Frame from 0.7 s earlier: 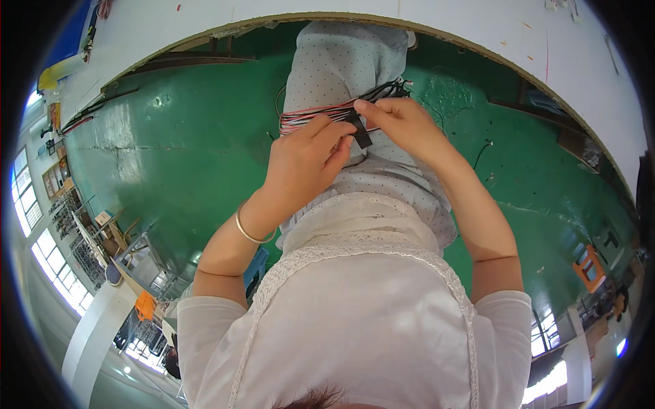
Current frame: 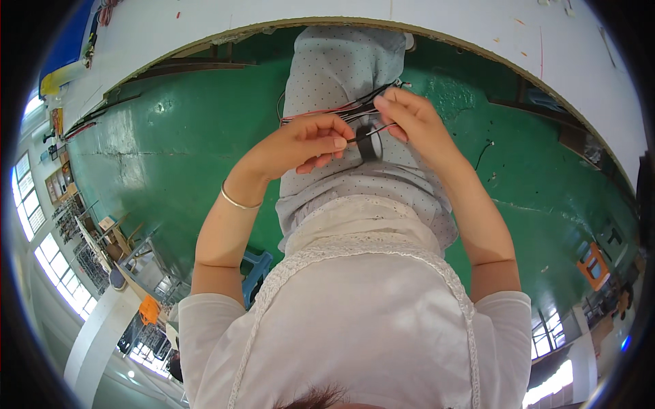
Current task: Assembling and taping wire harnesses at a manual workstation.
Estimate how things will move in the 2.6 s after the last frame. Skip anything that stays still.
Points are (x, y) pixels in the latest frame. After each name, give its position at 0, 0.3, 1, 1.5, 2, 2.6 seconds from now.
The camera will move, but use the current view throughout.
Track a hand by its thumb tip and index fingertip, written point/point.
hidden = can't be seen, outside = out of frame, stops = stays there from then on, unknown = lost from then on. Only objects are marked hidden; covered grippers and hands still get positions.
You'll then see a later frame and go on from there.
black tape roll: (368, 144) (364, 147) (377, 146) (372, 95) (371, 151) (382, 86)
thin red and black wire harness: (368, 134) (365, 136) (372, 127) (370, 119) (381, 130) (372, 110)
left hand: (346, 141)/(348, 144) (350, 142)/(349, 134) (352, 131)/(355, 144) (348, 126)/(347, 144) (355, 138)/(350, 142) (362, 120)/(363, 95)
right hand: (380, 101)/(388, 123) (358, 116)/(368, 137) (393, 94)/(391, 131) (386, 90)/(370, 117) (371, 107)/(381, 136) (384, 86)/(381, 99)

